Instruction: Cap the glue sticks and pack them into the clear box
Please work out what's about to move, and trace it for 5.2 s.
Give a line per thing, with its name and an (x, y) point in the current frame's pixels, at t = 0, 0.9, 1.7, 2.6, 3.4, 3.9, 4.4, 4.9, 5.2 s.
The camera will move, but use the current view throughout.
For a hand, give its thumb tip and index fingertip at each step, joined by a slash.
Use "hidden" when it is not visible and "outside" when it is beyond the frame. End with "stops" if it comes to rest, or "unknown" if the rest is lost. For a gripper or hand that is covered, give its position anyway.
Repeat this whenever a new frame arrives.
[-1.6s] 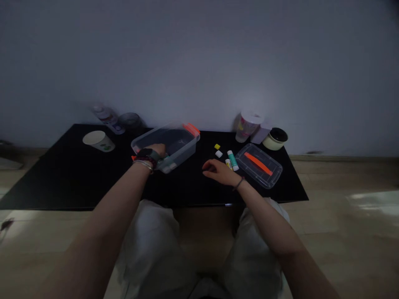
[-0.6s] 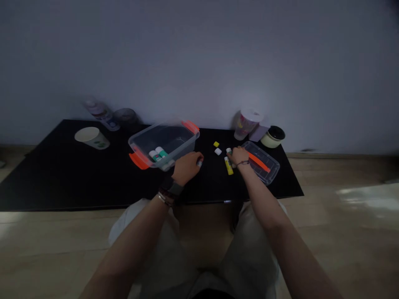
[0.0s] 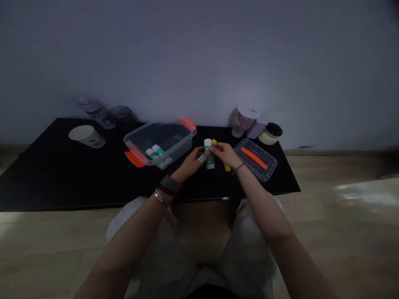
green and white glue stick: (209, 155) (201, 157) (200, 156) (201, 167) (205, 169) (209, 160) (213, 167) stops
white glue stick cap: (213, 146) (210, 142) (203, 140) (195, 163) (201, 166) (204, 160) (207, 154) stops
left hand: (210, 153)/(207, 150) (210, 156)/(204, 156) (207, 148)/(206, 151) (192, 140)/(206, 140) (206, 148)/(217, 151) (212, 150)/(211, 147) (207, 150)/(214, 149) (210, 152)/(212, 146) (207, 151)/(213, 145)
right hand: (208, 146)/(208, 151) (210, 140)/(208, 141) (209, 147)/(210, 143) (195, 171)/(200, 169) (201, 172)/(205, 170) (200, 162)/(205, 166) (197, 172)/(205, 171) (201, 170)/(209, 171) (200, 168)/(207, 170)

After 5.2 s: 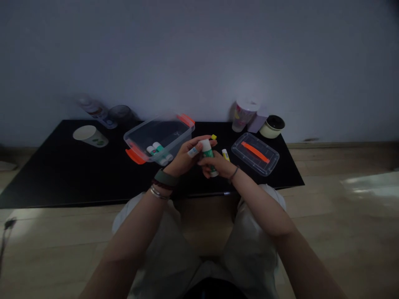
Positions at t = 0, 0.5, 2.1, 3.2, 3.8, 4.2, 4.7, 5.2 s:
green and white glue stick: (210, 159) (211, 163) hidden (164, 144) stops
white glue stick cap: (206, 145) (206, 150) hidden (161, 140) stops
yellow glue stick: (226, 156) (226, 156) hidden (204, 151) (198, 150) (198, 146) (201, 150) (199, 146)
yellow glue stick cap: (214, 137) (214, 137) (214, 137) (214, 137) (213, 138) (212, 137) (207, 143) (202, 138)
left hand: (204, 145)/(210, 139) (203, 149)/(211, 144) (167, 145)/(164, 144) (208, 150)/(207, 152) (208, 149)/(202, 152) (206, 148)/(202, 150) (207, 152)/(203, 153) (208, 149)/(204, 148)
right hand: (198, 163)/(205, 164) (198, 170)/(206, 167) (206, 145)/(207, 144) (202, 154)/(202, 153) (214, 143)/(213, 134) (212, 140)/(212, 136) (204, 139)/(207, 140) (200, 145)/(200, 143)

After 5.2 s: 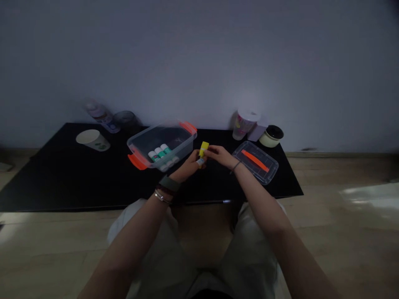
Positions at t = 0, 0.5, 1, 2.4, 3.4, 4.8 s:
yellow glue stick: (202, 154) (205, 152) (195, 165) (208, 156) (210, 160) (217, 171)
yellow glue stick cap: (204, 146) (207, 142) (190, 164) (206, 152) (207, 150) hidden
clear box with orange latches: (162, 147) (162, 147) (162, 147) (162, 147) (162, 147) (206, 160)
left hand: (210, 157)/(205, 156) (196, 145)/(198, 150) (187, 144)/(200, 147) (209, 151)/(209, 150) (194, 145)/(194, 140) (206, 180)/(212, 177)
right hand: (202, 153)/(202, 151) (203, 150)/(204, 146) (200, 166)/(196, 159) (202, 157)/(209, 159) (196, 158)/(205, 160) (217, 162)/(212, 162)

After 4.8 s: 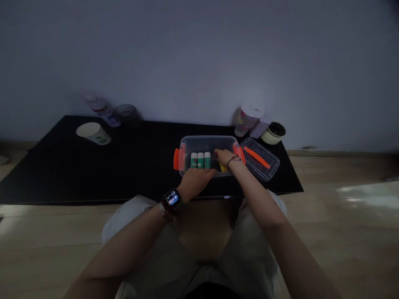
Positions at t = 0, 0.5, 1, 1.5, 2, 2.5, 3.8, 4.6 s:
yellow glue stick: (223, 165) (213, 162) (226, 158) stops
yellow glue stick cap: hidden (213, 157) (224, 157) (224, 157) (224, 157) hidden hidden hidden
clear lid with orange handle: (257, 159) (257, 159) (256, 158) (259, 159) (267, 142) (213, 147) (209, 150) (212, 150)
left hand: (208, 175)/(215, 173) (209, 174)/(213, 173) (207, 175)/(215, 171) (207, 171)/(214, 168) (206, 154)/(209, 148) (182, 135)/(187, 137) (191, 143)/(190, 130) (198, 145)/(198, 129)
right hand: (220, 158)/(214, 158) (215, 163)/(207, 160) (256, 146)/(255, 144) (256, 160)/(257, 156) (267, 145)/(269, 140) (218, 152)/(212, 143) (223, 140)/(226, 132) (226, 138)/(230, 129)

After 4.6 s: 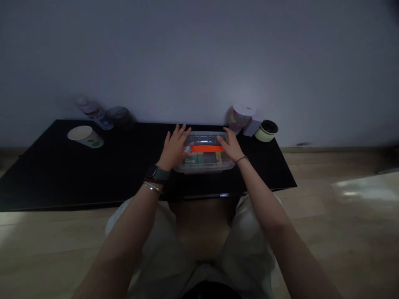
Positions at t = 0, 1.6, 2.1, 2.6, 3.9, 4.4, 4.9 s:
white drawer: hidden hidden hidden hidden (232, 199) (232, 207) (232, 216)
right hand: (218, 137)/(222, 128) (219, 145)/(224, 132) stops

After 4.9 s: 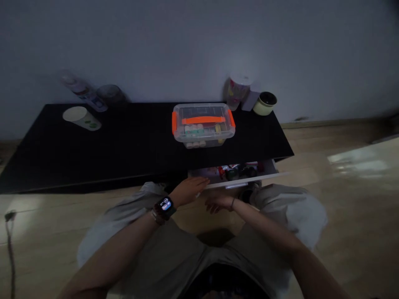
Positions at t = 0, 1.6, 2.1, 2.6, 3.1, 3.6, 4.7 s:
clear box with orange latches: (203, 129) (237, 165) (239, 190) (223, 194) (217, 195) (216, 192) hidden
clear lid with orange handle: (203, 120) (236, 157) (238, 184) (223, 191) (217, 192) (216, 189) hidden
white drawer: (234, 179) (238, 195) (238, 204) (239, 202) (239, 202) (239, 198) (237, 170)
left hand: (199, 191)/(209, 183) (203, 208)/(213, 204) (203, 222)/(215, 217) (203, 224)/(215, 219) (202, 226)/(215, 217) (202, 214)/(211, 194) (195, 171)/(202, 161)
right hand: (204, 202)/(209, 205) (235, 162)/(232, 154) (240, 191)/(236, 182) (226, 196)/(221, 188) (216, 199)/(212, 190) (221, 208)/(213, 183) (220, 165)/(214, 161)

